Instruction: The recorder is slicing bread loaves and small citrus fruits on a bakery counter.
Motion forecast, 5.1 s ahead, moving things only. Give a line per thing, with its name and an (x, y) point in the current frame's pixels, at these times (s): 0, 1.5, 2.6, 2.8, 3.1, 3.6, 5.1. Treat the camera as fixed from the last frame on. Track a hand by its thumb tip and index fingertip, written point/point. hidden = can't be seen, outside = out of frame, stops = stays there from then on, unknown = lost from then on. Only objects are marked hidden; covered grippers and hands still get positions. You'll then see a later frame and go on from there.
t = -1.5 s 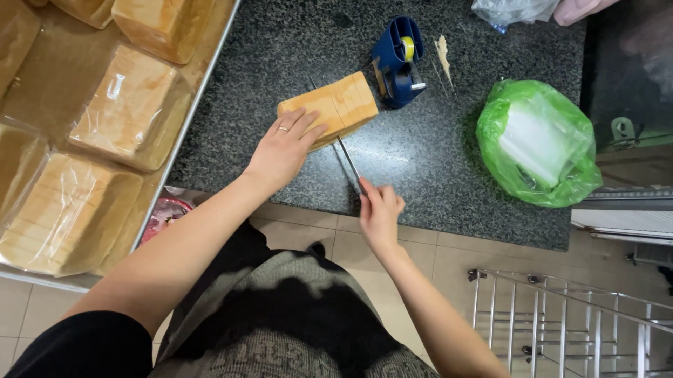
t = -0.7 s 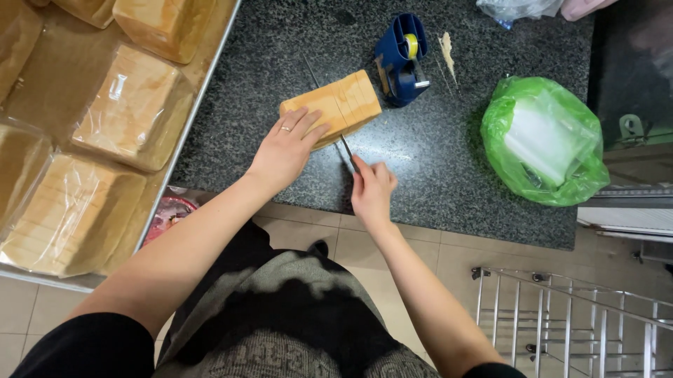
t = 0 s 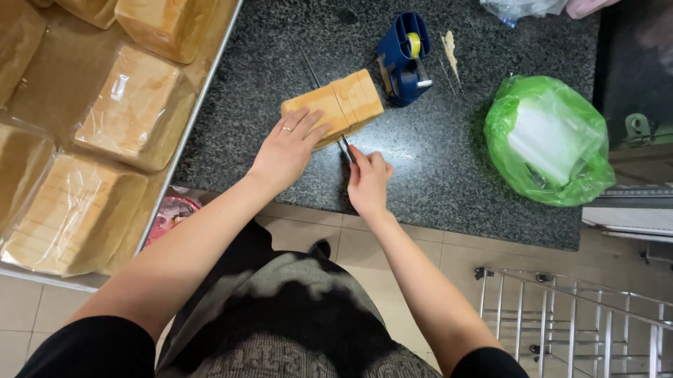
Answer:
long bread knife with dark handle: (334, 118) (350, 135) (421, 137) (416, 125) (412, 131) (416, 109) (379, 139)
partly sliced golden bread loaf: (332, 109) (336, 114) (371, 113) (371, 112) (366, 109) (369, 112) (365, 105)
left hand: (310, 140)/(328, 123) (316, 151)/(332, 130) (360, 147)/(356, 93) (360, 147)/(355, 93) (354, 143)/(351, 92) (353, 146)/(352, 92) (358, 135)/(349, 83)
right hand: (351, 163)/(349, 147) (367, 194)/(367, 177) (422, 196)/(430, 179) (419, 187)/(427, 169) (417, 191)/(423, 178) (411, 175)/(421, 159) (396, 202)/(397, 180)

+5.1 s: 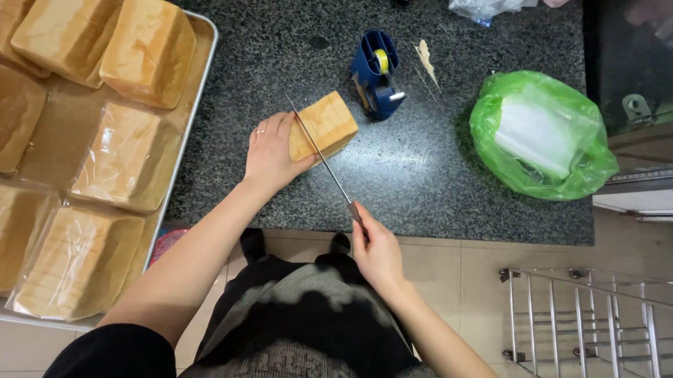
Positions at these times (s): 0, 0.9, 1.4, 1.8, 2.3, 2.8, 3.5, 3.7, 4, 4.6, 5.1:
long bread knife with dark handle: (327, 166) (318, 154) (303, 130) (298, 122) (307, 139) (336, 182) (318, 156) (308, 140) (300, 128) (334, 180) (309, 141)
right hand: (355, 227)/(353, 204) (348, 213)/(345, 192) (331, 187)/(329, 169) (327, 179)/(325, 159) (337, 196)/(337, 177) (364, 237)/(361, 214) (347, 211)/(345, 191) (338, 195)/(335, 177) (330, 179)/(329, 162) (360, 235)/(359, 212) (333, 192)/(334, 173)

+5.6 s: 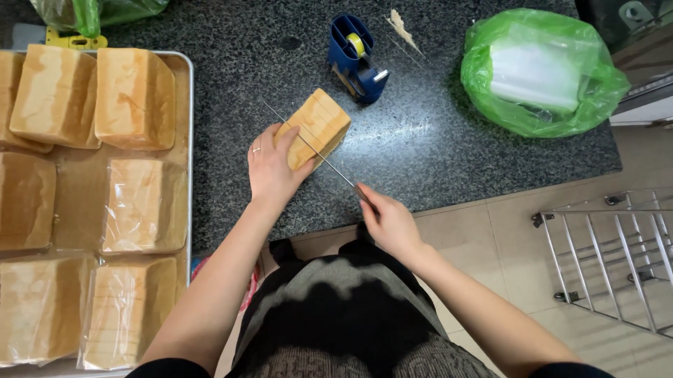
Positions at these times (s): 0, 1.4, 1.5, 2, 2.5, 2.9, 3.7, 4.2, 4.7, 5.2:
long bread knife with dark handle: (322, 156) (321, 159) (314, 152) (322, 161) (309, 148) (321, 160) (325, 128) (381, 157) (325, 163) (304, 158)
partly sliced golden bread loaf: (311, 130) (309, 131) (310, 130) (309, 132) (309, 132) (310, 133) (301, 136) (302, 139) (299, 138) (294, 145)
left hand: (313, 166)/(297, 129) (312, 163)/(294, 129) (311, 164)/(294, 130) (312, 165)/(295, 131) (312, 165)/(295, 131) (311, 166)/(295, 132) (300, 176)/(283, 143) (299, 180)/(284, 146) (298, 179)/(280, 145) (295, 190)/(270, 160)
right hand: (362, 204)/(356, 185) (362, 208)/(356, 189) (350, 197)/(345, 179) (361, 208)/(358, 189) (345, 192)/(342, 175) (360, 207)/(356, 189) (361, 181)/(357, 169) (403, 191)/(403, 187) (362, 209)/(363, 196) (342, 194)/(339, 182)

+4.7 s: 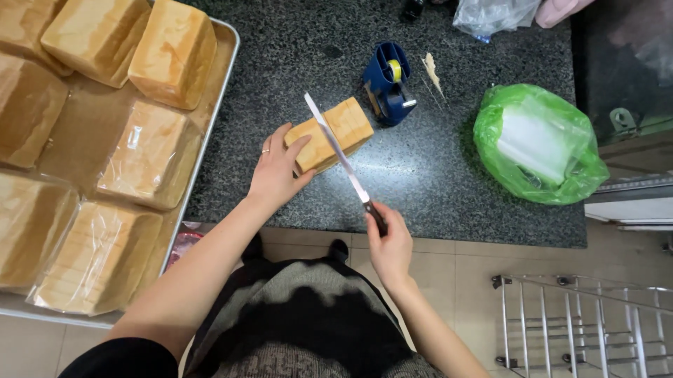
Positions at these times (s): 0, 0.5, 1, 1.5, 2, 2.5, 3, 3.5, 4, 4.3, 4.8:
long bread knife with dark handle: (346, 165) (328, 155) (353, 189) (314, 134) (346, 175) (344, 169) (324, 139) (352, 179) (339, 161) (346, 171) (348, 171)
left hand: (313, 174)/(308, 137) (304, 183)/(293, 148) (309, 187)/(296, 154) stops
right hand: (366, 216)/(371, 205) (352, 198)/(353, 186) (379, 242)/(376, 226) (341, 182)/(339, 164) (369, 225)/(366, 210) (369, 225)/(372, 210) (346, 188)/(350, 175) (373, 234)/(376, 221) (365, 214)/(367, 200) (370, 222)/(372, 208) (371, 227)/(375, 214)

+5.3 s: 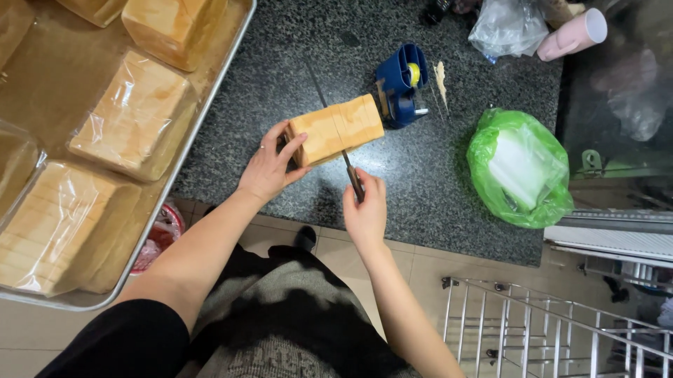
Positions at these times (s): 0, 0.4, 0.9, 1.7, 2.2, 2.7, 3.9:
long bread knife with dark handle: (335, 130) (352, 173) (340, 140) (340, 139) (346, 156) (348, 164) (342, 150)
right hand: (348, 188)/(356, 171) (360, 235)/(368, 220) (352, 197)/(365, 179) (350, 198)/(364, 181) (357, 210)/(362, 200) (360, 222)/(365, 205) (358, 204)/(361, 188)

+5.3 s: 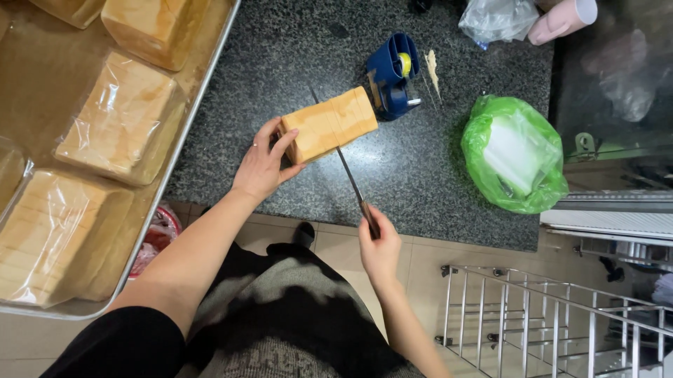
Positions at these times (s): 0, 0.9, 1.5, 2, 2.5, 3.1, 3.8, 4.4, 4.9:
long bread knife with dark handle: (346, 165) (346, 161) (337, 142) (340, 147) (338, 146) (347, 173) (337, 147) (325, 120) (339, 161)
left hand: (304, 165)/(297, 131) (304, 165)/(292, 135) (304, 164)/(289, 132) (304, 165)/(284, 121) (303, 164)/(289, 123) (302, 165)/(288, 122) (302, 163)/(299, 129) stops
right hand: (363, 221)/(367, 207) (364, 219)/(368, 206) (354, 200)/(359, 188) (355, 202)/(361, 191) (355, 200)/(360, 190) (361, 228)/(365, 215) (354, 207)/(353, 187) (344, 175)/(342, 155) (355, 217)/(354, 199)

